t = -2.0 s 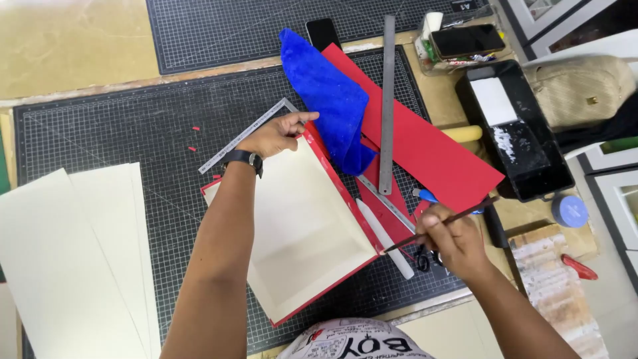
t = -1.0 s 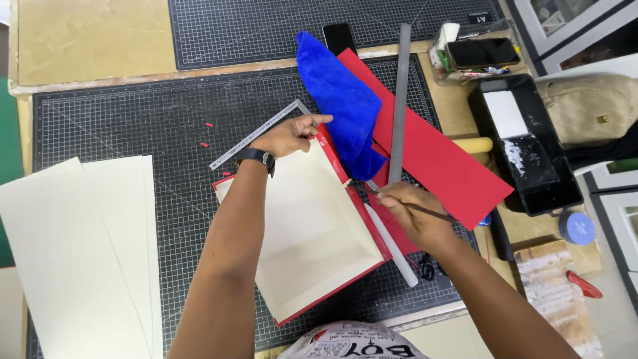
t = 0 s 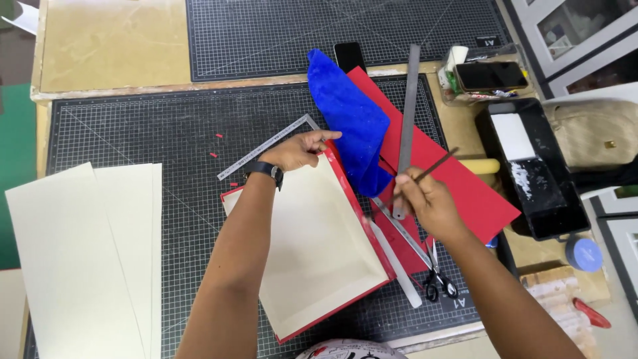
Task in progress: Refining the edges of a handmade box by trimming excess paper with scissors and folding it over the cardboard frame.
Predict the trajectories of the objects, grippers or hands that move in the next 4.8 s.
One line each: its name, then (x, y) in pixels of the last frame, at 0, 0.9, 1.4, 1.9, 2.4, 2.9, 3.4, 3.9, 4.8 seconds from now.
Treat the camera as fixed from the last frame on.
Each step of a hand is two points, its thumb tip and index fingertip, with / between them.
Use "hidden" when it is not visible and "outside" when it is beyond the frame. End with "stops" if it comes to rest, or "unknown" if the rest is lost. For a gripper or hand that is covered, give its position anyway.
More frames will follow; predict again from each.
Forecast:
thin glue brush: (413, 184) (385, 183) (401, 183) (399, 150) (394, 169) (408, 171) (385, 166) (372, 155) (372, 125)
right hand: (398, 176)/(394, 193) (366, 181)/(364, 186) (387, 177)/(385, 193) (387, 142)/(382, 156) (378, 163)/(371, 167) (396, 163)/(393, 181) (364, 162)/(363, 172) (355, 153)/(353, 156) (361, 116)/(359, 132)

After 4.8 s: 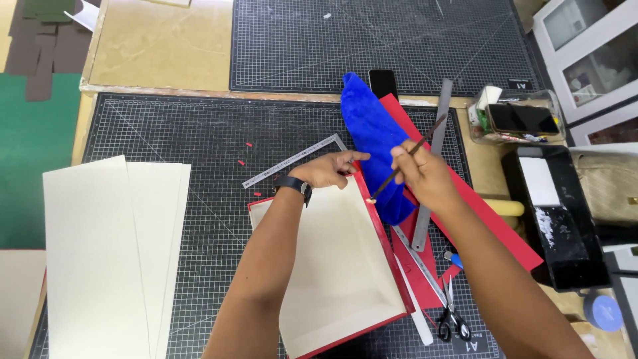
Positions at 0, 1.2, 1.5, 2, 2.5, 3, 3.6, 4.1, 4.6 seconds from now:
thin glue brush: (407, 160) (410, 147) (404, 137) (402, 136) (404, 137) (415, 138) (410, 138) (405, 147) (415, 147)
left hand: (343, 186)/(369, 158) (343, 187)/(368, 156) (344, 188)/(365, 152) (344, 187)/(357, 146) stops
right hand: (397, 149)/(392, 164) (398, 136)/(394, 154) (395, 122)/(391, 144) (391, 121)/(387, 142) (393, 125)/(388, 144) (406, 124)/(401, 142) (400, 125)/(395, 144) (394, 135)/(391, 151) (408, 133)/(399, 150)

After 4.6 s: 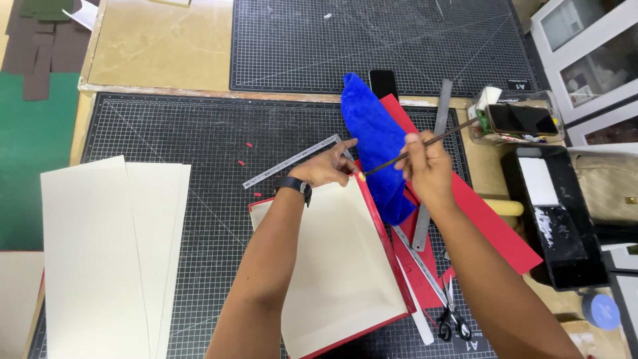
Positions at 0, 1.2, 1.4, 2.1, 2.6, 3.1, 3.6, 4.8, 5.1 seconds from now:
red box with cream lining: (331, 265) (328, 267) (329, 264) (323, 267) (319, 261) (319, 261) (319, 260) (325, 254) (325, 254)
thin glue brush: (419, 148) (412, 210) (447, 218) (459, 229) (469, 267) (488, 300) (490, 311) (571, 286) (571, 286)
blue cloth: (378, 143) (378, 143) (378, 143) (378, 143) (378, 143) (378, 143) (378, 143) (387, 147) (409, 176)
left hand: (347, 186)/(357, 143) (351, 176)/(356, 137) (349, 171)/(357, 139) (349, 156)/(356, 137) (349, 155)/(355, 137) (351, 156)/(359, 136) (352, 157)/(361, 136) (412, 172)/(409, 177) (434, 241)/(443, 212)
right hand: (411, 134)/(403, 151) (396, 202)/(394, 208) (425, 210)/(418, 222) (452, 219)/(435, 229) (466, 256)/(450, 269) (495, 290)/(473, 302) (498, 306)/(473, 310) (548, 253)/(536, 244) (456, 188)/(446, 203)

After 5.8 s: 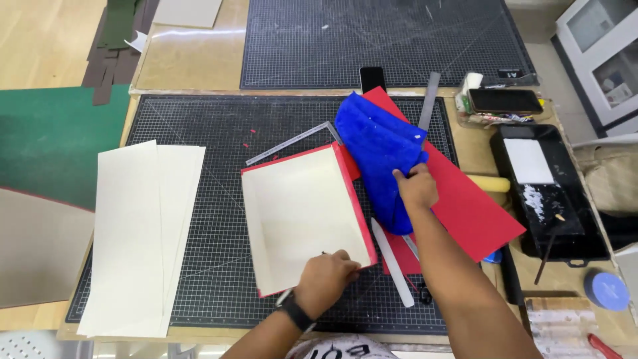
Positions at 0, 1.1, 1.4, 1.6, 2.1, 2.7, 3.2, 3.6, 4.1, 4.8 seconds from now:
red box with cream lining: (307, 219) (268, 234) (271, 232) (272, 232) (287, 234) (290, 240) (283, 245) (262, 224) (271, 210) (271, 212)
blue cloth: (383, 157) (344, 214) (344, 225) (338, 258) (388, 237) (378, 245) (388, 212) (388, 70) (364, 94) (364, 94)
white bone folder: (393, 262) (393, 262) (393, 262) (393, 262) (393, 262) (393, 262) (393, 262) (393, 262) (388, 251) (353, 209)
left hand: (358, 272)/(356, 273) (258, 285)/(265, 275) (259, 279)/(260, 276) (269, 281)/(258, 285) (268, 287)/(278, 280) (273, 304)/(278, 299) (268, 313)/(277, 308) (285, 305)/(282, 302) (306, 276)/(299, 219) (325, 223)/(300, 184)
right hand: (396, 170)/(411, 174) (301, 168)/(293, 156) (276, 197)/(265, 184) (279, 246)/(256, 229) (390, 170)/(366, 150) (332, 213)/(312, 176) (354, 177)/(336, 145) (392, 58)/(417, 23) (385, 260)/(397, 255) (356, 213)/(344, 198)

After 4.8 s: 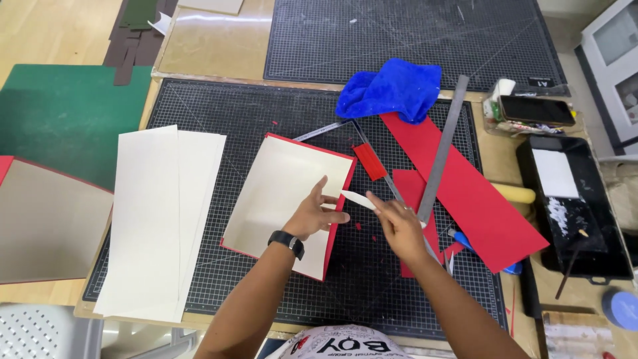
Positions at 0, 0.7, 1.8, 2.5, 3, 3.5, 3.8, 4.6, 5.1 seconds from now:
red box with cream lining: (290, 205) (290, 207) (289, 205) (303, 190) (303, 187) (303, 186) (303, 187) (302, 190) (298, 190)
white bone folder: (377, 208) (365, 233) (374, 177) (409, 224) stops
left hand: (348, 221)/(323, 179) (349, 214)/(327, 179) (353, 208)/(333, 183) (311, 241)/(323, 204) (342, 234)/(339, 234) (344, 235)/(340, 229) (344, 237)/(339, 230) (300, 241)/(297, 234) (272, 243)/(267, 235)
right hand: (378, 213)/(368, 197) (367, 240)/(362, 227) (377, 182)/(374, 174) (378, 201)/(382, 194) (366, 198)/(368, 193) (366, 234)/(354, 233) (363, 232)/(357, 232) (327, 238)/(324, 236) (302, 239)/(298, 236)

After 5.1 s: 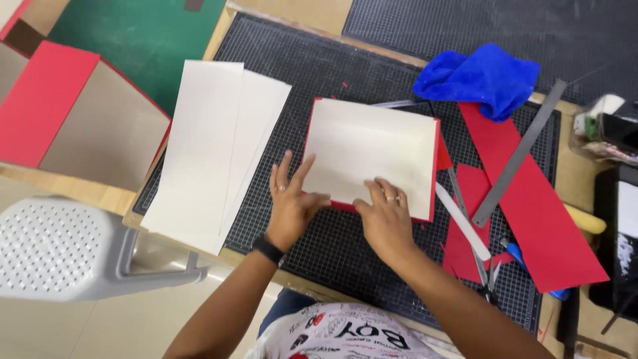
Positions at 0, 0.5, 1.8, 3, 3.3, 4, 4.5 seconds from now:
white bone folder: (463, 221) (463, 221) (463, 221) (473, 186) (445, 130) (450, 121) (459, 130)
left hand: (332, 206)/(329, 197) (316, 198)/(311, 192) (311, 198)/(301, 191) (381, 123)/(375, 117) stops
right hand: (359, 210)/(356, 206) (328, 203)/(326, 194) (423, 221)/(426, 218) (479, 198)/(477, 199) (449, 136)/(443, 138) (445, 133)/(447, 127) (461, 140)/(457, 131)

